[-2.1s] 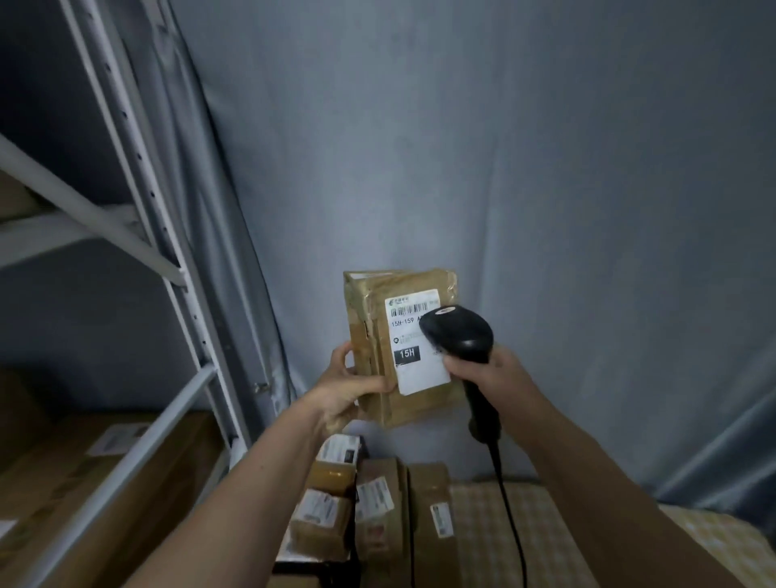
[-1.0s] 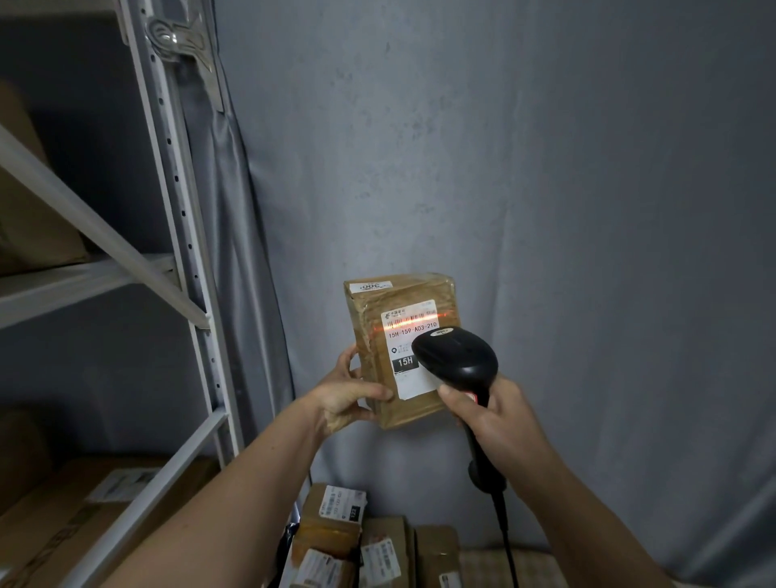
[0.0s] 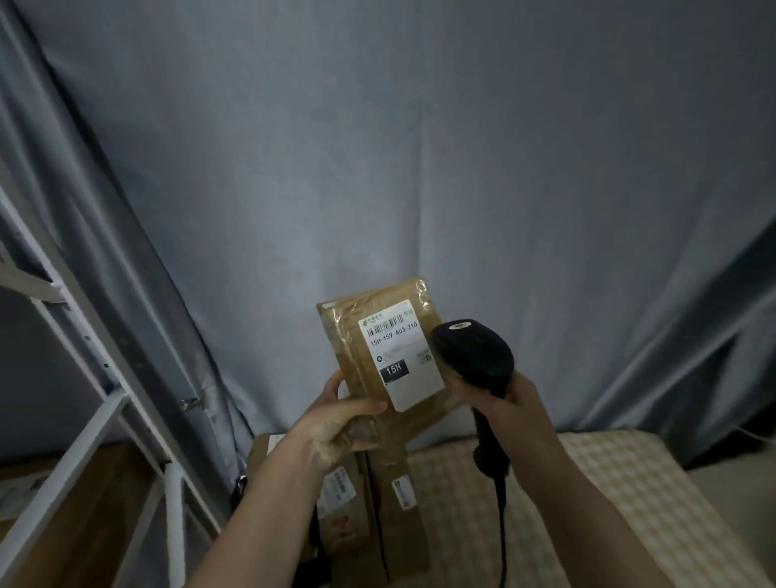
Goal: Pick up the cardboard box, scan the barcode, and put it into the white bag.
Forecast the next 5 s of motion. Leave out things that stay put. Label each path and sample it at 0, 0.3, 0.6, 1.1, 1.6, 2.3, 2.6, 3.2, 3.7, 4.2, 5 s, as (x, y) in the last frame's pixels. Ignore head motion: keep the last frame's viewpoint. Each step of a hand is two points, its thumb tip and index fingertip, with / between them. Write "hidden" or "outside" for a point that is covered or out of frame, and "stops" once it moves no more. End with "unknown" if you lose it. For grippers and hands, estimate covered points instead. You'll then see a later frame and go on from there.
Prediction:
black handheld barcode scanner: (480, 364) (556, 434) (743, 517) outside hidden outside outside outside outside outside (355, 534)
taped cardboard box with 15H label: (388, 360) (453, 413) (558, 465) outside outside outside outside outside hidden hidden hidden
left hand: (388, 416)/(365, 370) (442, 464)/(419, 410) (556, 521)/(516, 454) outside outside outside outside outside outside outside (295, 583)/(268, 558)
right hand: (450, 380)/(456, 375) (522, 444)/(529, 438) (690, 518)/(709, 516) outside unknown

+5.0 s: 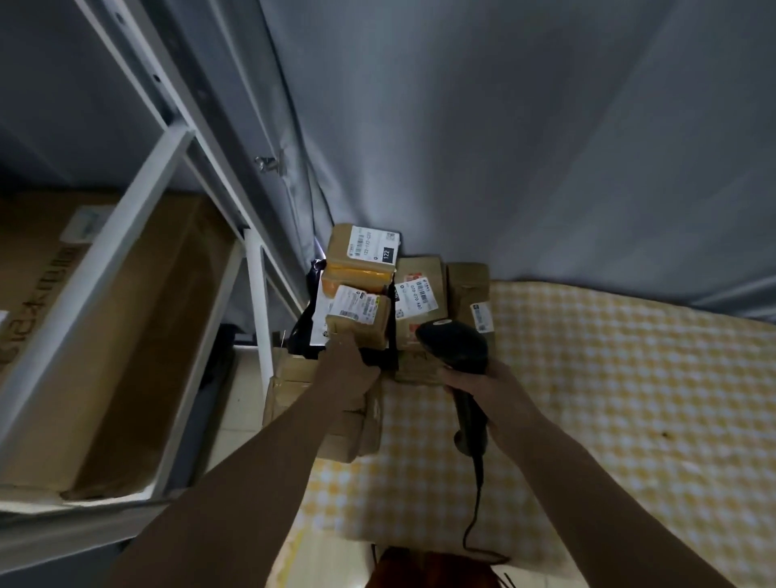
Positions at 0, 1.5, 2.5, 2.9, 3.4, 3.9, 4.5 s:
black handheld barcode scanner: (460, 354) (468, 332) (460, 368) (453, 375) (457, 377) (482, 394) outside
small cardboard box with yellow-marked label: (359, 315) (406, 359) (386, 298) (385, 298) (388, 299) (411, 311) (623, 406)
left hand: (376, 369)/(349, 341) (395, 361)/(370, 352) (396, 348)/(379, 313) (396, 349)/(375, 310) (396, 353)/(373, 309) (425, 369)/(405, 323) (643, 429)/(619, 418)
right hand: (437, 377)/(440, 373) (445, 353)/(442, 332) (429, 388)/(427, 386) (424, 394)/(420, 390) (425, 397)/(423, 396) (449, 411)/(448, 393) outside

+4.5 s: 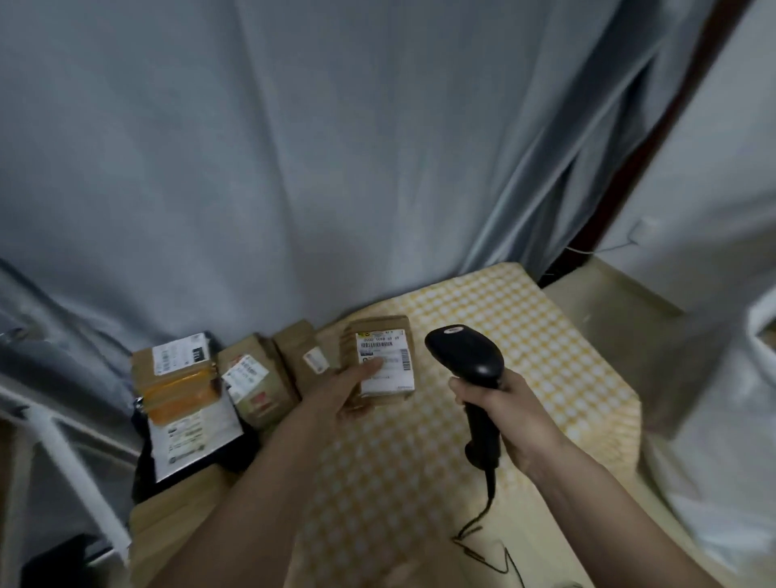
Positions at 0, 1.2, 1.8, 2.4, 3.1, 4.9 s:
black handheld barcode scanner: (472, 363) outside outside outside outside (239, 449)
small cardboard box with yellow-marked label: (378, 359) outside outside outside outside hidden
left hand: (385, 364)/(380, 367) outside outside outside (737, 359)/(729, 348) (205, 542)/(144, 554)
right hand: (448, 384)/(450, 378) outside outside outside outside (230, 481)/(236, 480)

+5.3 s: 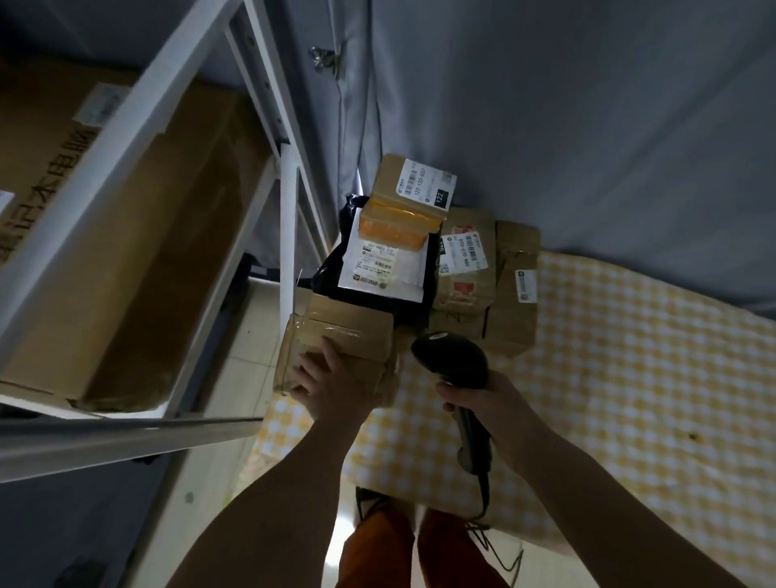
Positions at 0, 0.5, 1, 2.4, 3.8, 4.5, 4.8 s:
black handheld barcode scanner: (457, 367) (496, 370) (590, 335) hidden outside hidden hidden
narrow cardboard box with large white label: (342, 371) (390, 422) (491, 378) hidden outside hidden hidden
left hand: (390, 386)/(320, 341) (413, 447)/(358, 373) (506, 449)/(467, 319) (693, 127)/outside (742, 446)/(684, 333) outside outside
right hand: (436, 388)/(437, 387) (465, 391)/(468, 392) (542, 364)/(534, 339) unknown

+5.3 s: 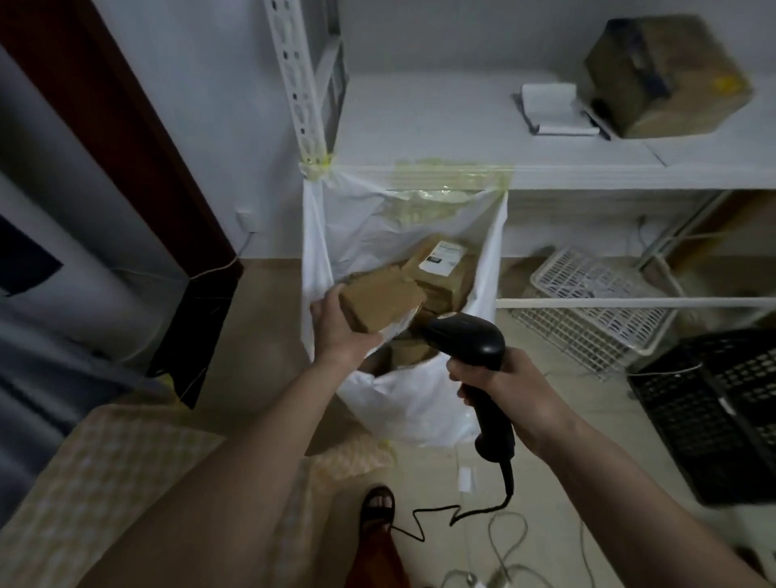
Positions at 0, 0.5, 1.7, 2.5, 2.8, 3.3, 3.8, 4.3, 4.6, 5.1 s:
black handheld barcode scanner: (473, 348) (460, 301) outside hidden hidden hidden outside outside hidden hidden
narrow cardboard box with large white label: (381, 303) (407, 315) (399, 339) stops
left hand: (383, 336)/(346, 288) (413, 326)/(406, 291) outside unknown
right hand: (449, 367)/(449, 367) (441, 311)/(443, 316) outside unknown

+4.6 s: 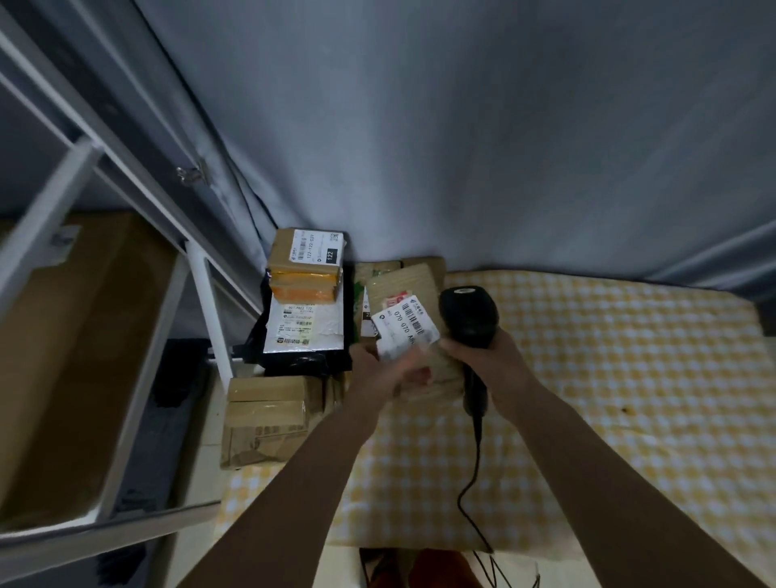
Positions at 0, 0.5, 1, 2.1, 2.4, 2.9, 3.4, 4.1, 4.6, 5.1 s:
black handheld barcode scanner: (470, 324) (451, 332) (364, 378) (342, 381) (405, 384) (652, 503) outside hidden hidden outside
cardboard box with red stickers: (412, 333) (387, 345) (312, 290) (297, 283) (336, 321) (483, 390) (723, 489) outside outside outside
left hand: (430, 349)/(390, 347) (377, 381)/(380, 359) (317, 351)/(317, 307) (301, 341)/(291, 304) (318, 342)/(325, 328) (487, 419)/(483, 405) outside/(745, 526) outside outside outside
right hand: (438, 346)/(445, 328) (421, 372)/(426, 331) (322, 411)/(336, 414) (301, 417)/(309, 403) (354, 412)/(366, 406) (580, 502)/(588, 506) outside outside outside outside

